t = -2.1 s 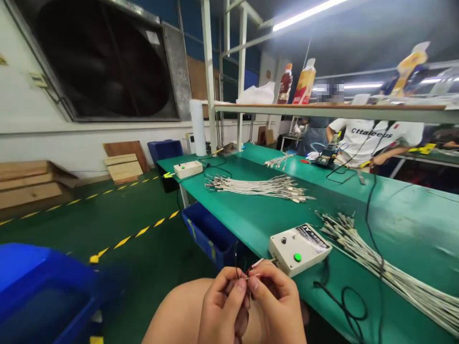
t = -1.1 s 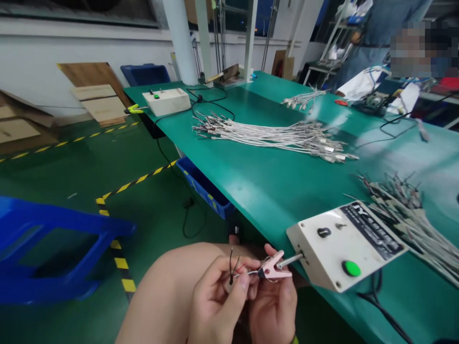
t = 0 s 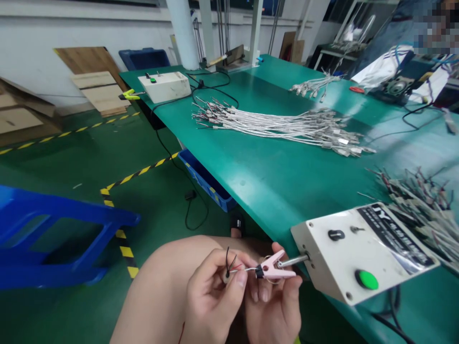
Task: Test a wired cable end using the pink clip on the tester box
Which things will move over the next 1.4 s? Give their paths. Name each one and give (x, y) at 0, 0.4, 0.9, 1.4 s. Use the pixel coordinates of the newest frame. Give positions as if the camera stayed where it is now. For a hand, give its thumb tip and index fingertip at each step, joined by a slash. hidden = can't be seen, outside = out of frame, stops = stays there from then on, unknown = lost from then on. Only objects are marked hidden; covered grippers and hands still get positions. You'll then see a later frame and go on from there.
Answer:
right hand: (296, 277)/(276, 252) (293, 266)/(278, 249) stops

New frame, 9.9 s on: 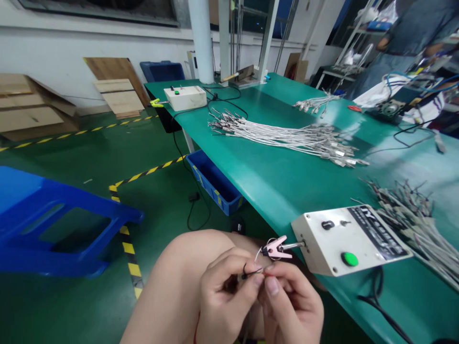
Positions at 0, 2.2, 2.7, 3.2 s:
white cable with coloured wire ends: (250, 273) (241, 256) stops
left hand: (258, 271)/(258, 280) (252, 257)/(254, 255) (249, 254)/(252, 252) (252, 254)/(258, 257)
right hand: (266, 284)/(267, 273) (288, 257)/(273, 237) (291, 249)/(275, 243) (292, 248)/(276, 244)

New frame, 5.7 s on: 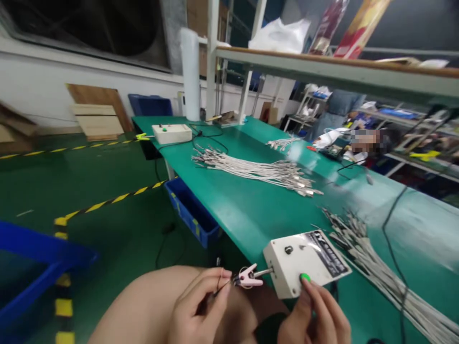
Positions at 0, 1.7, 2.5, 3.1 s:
white cable with coloured wire ends: (217, 290) (220, 305) (212, 305) (211, 283)
left hand: (225, 285)/(227, 288) (229, 306)/(236, 304) (221, 306)/(225, 306) (219, 282)/(223, 284)
right hand: (298, 290)/(306, 283) (234, 298)/(234, 304) (229, 300)/(226, 302) (257, 280)/(244, 278)

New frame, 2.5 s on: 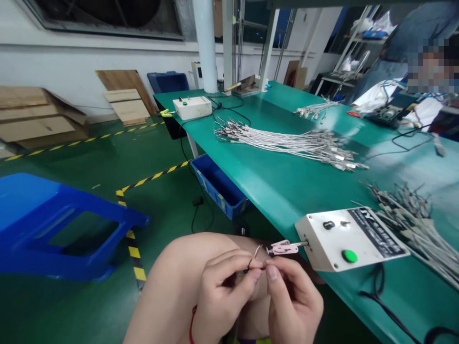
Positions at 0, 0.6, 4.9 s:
white cable with coloured wire ends: (251, 268) (248, 248) (241, 260)
left hand: (259, 270)/(264, 270) (256, 249)/(259, 251) (251, 261)/(252, 262)
right hand: (268, 266)/(265, 267) (294, 253)/(279, 248) unknown

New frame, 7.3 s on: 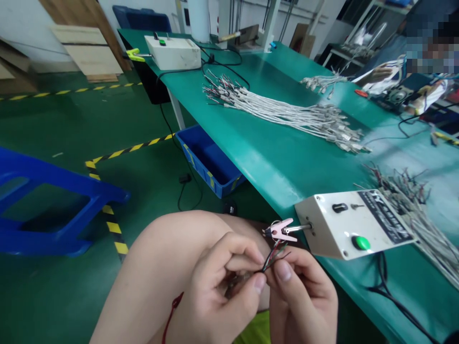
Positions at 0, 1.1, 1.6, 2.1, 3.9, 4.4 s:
white cable with coloured wire ends: (265, 269) (269, 275) (272, 275) (272, 272) hidden (302, 138)
left hand: (258, 272)/(257, 270) (268, 274)/(253, 274) (276, 276)/(254, 278) (267, 274)/(258, 276) unknown
right hand: (275, 266)/(278, 259) (279, 262)/(276, 262) (284, 259)/(286, 282) (283, 260)/(281, 284) unknown

